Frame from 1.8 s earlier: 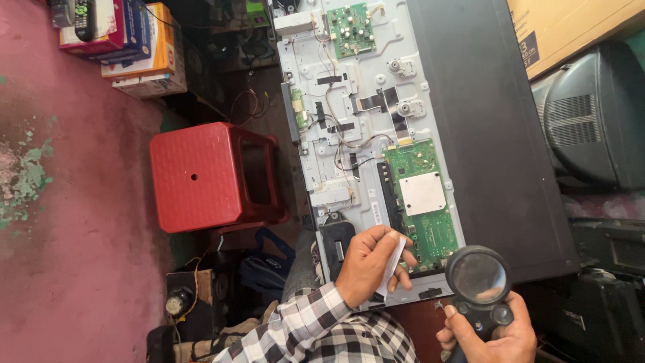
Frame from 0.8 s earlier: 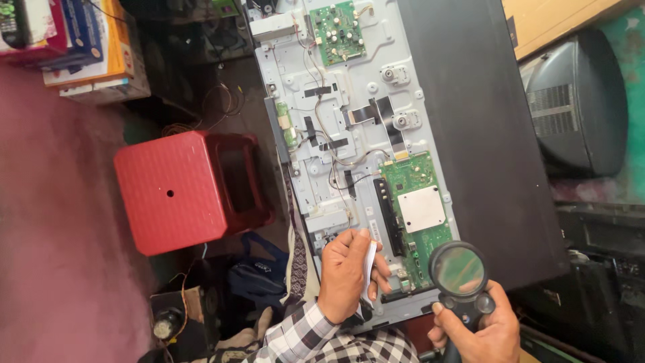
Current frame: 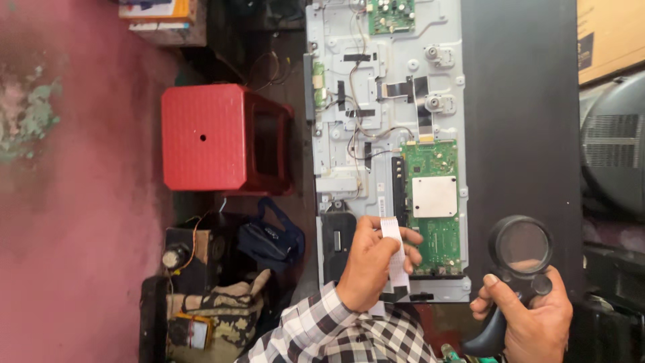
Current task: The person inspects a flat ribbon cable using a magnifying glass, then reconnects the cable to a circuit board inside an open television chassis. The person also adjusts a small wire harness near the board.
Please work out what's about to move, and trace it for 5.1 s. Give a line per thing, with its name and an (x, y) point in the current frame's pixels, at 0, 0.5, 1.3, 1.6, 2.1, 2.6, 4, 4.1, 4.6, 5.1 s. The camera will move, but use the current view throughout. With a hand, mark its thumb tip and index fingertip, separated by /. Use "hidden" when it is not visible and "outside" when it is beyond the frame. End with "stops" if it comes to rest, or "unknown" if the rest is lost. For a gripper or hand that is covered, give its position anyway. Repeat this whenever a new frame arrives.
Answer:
black magnifying glass: (516, 280) (463, 298) (467, 296) (462, 293) (462, 289) (467, 283) (457, 222) (474, 214) (455, 253) (446, 254)
white and black flat ribbon cable: (396, 266) (431, 291) (442, 279) (439, 277) (435, 270) (434, 264) (427, 198) (405, 195) (352, 169) (355, 174)
left hand: (397, 238)/(392, 225) (444, 258)/(440, 244) (450, 258)/(443, 242) (436, 252)/(439, 239) (454, 259)/(443, 233) (455, 253)/(444, 229) (434, 260)/(440, 256) (425, 243)/(435, 235) (391, 186)/(387, 166) (395, 192)/(392, 170)
right hand: (491, 277)/(507, 268) (438, 311)/(461, 282) (440, 308)/(462, 274) (436, 305)/(456, 274) (438, 300)/(457, 272) (442, 294)/(465, 272) (437, 228)/(452, 213) (457, 216)/(470, 204) (432, 264)/(452, 240) (421, 265)/(440, 239)

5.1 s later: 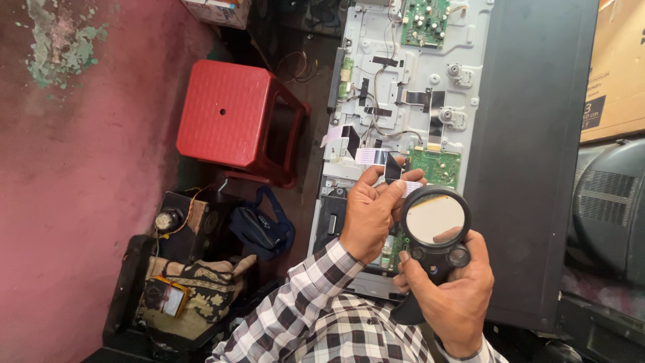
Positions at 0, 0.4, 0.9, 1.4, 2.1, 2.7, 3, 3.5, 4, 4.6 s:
black magnifying glass: (434, 250) (438, 252) (439, 252) (438, 253) (439, 255) (439, 263) (439, 264) (438, 264) (439, 263) (439, 256)
right hand: (408, 255)/(432, 235) (409, 258)/(438, 238) (411, 259)/(438, 237) (410, 258)/(437, 237) (410, 258)/(440, 235) (409, 267)/(439, 245) (409, 267)/(438, 248) (409, 267)/(440, 248) (410, 268)/(440, 246) (410, 261)/(443, 241)

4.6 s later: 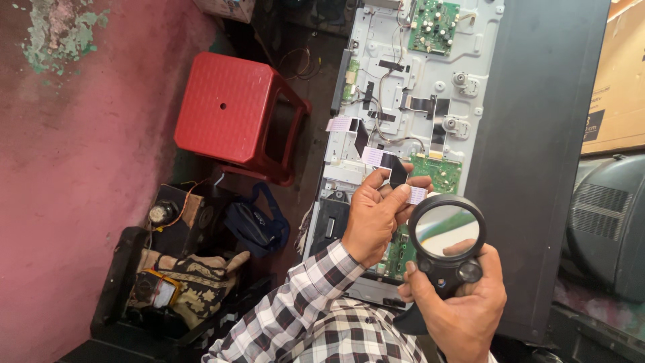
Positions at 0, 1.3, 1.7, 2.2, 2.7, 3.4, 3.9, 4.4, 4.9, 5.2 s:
black magnifying glass: (444, 263) (496, 230) (499, 219) (492, 216) stops
white and black flat ribbon cable: (372, 156) (333, 172) (330, 157) (337, 144) (399, 140) (391, 137) (393, 157) (394, 158) (392, 158) (390, 161)
left hand: (405, 187)/(409, 170) (346, 217)/(353, 207) (345, 199)/(351, 190) (358, 183)/(362, 173) (402, 179)/(408, 174) (397, 175)/(399, 171) (392, 193)/(391, 185) (392, 195)/(389, 183) (391, 198)/(387, 183) (387, 198)/(384, 183)
right hand: (414, 267)/(447, 248) (482, 225)/(513, 225) (483, 216)/(521, 216) (476, 165)/(480, 156) (468, 169)/(469, 161) (470, 166)/(471, 158) stops

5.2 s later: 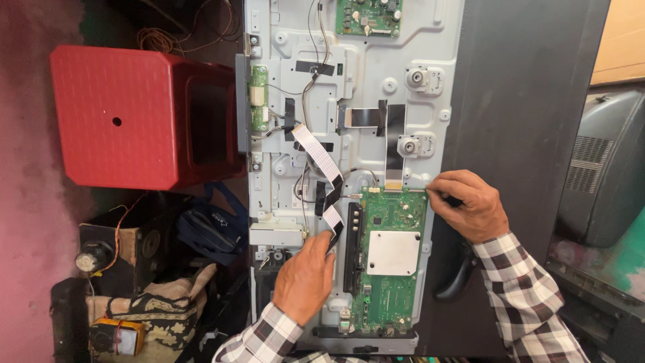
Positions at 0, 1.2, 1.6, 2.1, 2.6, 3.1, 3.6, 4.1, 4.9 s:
left hand: (333, 257)/(327, 234) (331, 258)/(328, 235) (388, 228)/(384, 212) (409, 197)/(403, 195) (410, 200)/(407, 193) (407, 200)/(408, 192) (401, 203)/(409, 195) (356, 208)/(365, 188) (239, 207)/(255, 188)
right hand: (430, 193)/(432, 185) (429, 197)/(432, 189) (430, 200)/(432, 190) (428, 199)/(432, 190) (426, 201)/(433, 192) (431, 202)/(430, 190) (430, 200)/(427, 193) (432, 197)/(428, 187) (378, 211)/(399, 206)

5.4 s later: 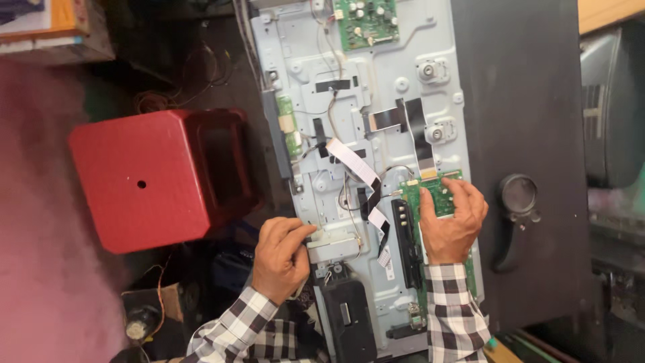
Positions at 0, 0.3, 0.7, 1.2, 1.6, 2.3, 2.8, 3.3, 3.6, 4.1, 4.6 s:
black magnifying glass: (515, 219) (515, 219) (515, 219) (515, 219) (515, 219) (515, 219) (510, 209) (517, 243) (533, 296) (473, 280) (447, 231)
left hand: (298, 243)/(309, 226) (318, 213)/(333, 198) (306, 182)/(324, 167) (310, 174)/(328, 158) (323, 173)/(341, 156) (323, 170)/(335, 155) (323, 170)/(335, 156) (321, 176)/(340, 159) (316, 182)/(336, 169) (349, 219)/(365, 202) (445, 216)/(445, 210)
right hand: (423, 191)/(442, 181) (419, 188)/(434, 180) (425, 191)/(442, 186) (423, 187)/(441, 182) (429, 187)/(443, 179) (459, 170)/(460, 164) (498, 190)/(511, 188) (499, 238)/(536, 238) (519, 273)/(529, 279) (486, 264)/(472, 262) (426, 227)/(458, 224)

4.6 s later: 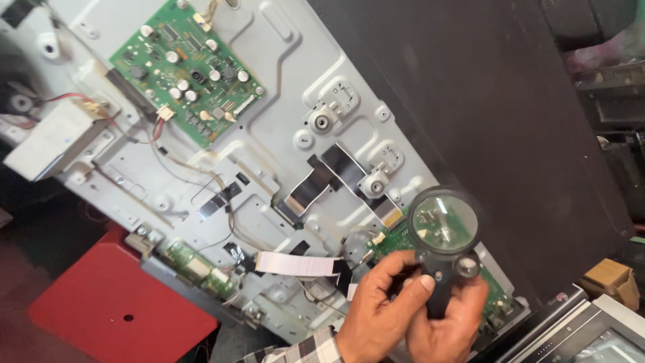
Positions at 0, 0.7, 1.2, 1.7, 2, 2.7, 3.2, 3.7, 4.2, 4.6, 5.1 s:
black magnifying glass: (443, 259) (449, 271) (463, 274) (466, 274) (467, 274) (468, 273) (470, 273) (469, 273) (471, 275) stops
left hand: (429, 285)/(428, 260) (436, 289)/(435, 255) (441, 294)/(442, 260) (438, 294)/(441, 258) stops
right hand: (414, 287)/(452, 261) (473, 221)/(480, 211) (443, 215)/(448, 190) (447, 209)/(450, 190) (449, 207)/(450, 189) (449, 211)/(441, 187) (452, 211)/(446, 190) (447, 211)/(445, 189) (451, 219)/(450, 189) (450, 221)/(450, 200) (451, 222)/(452, 200)

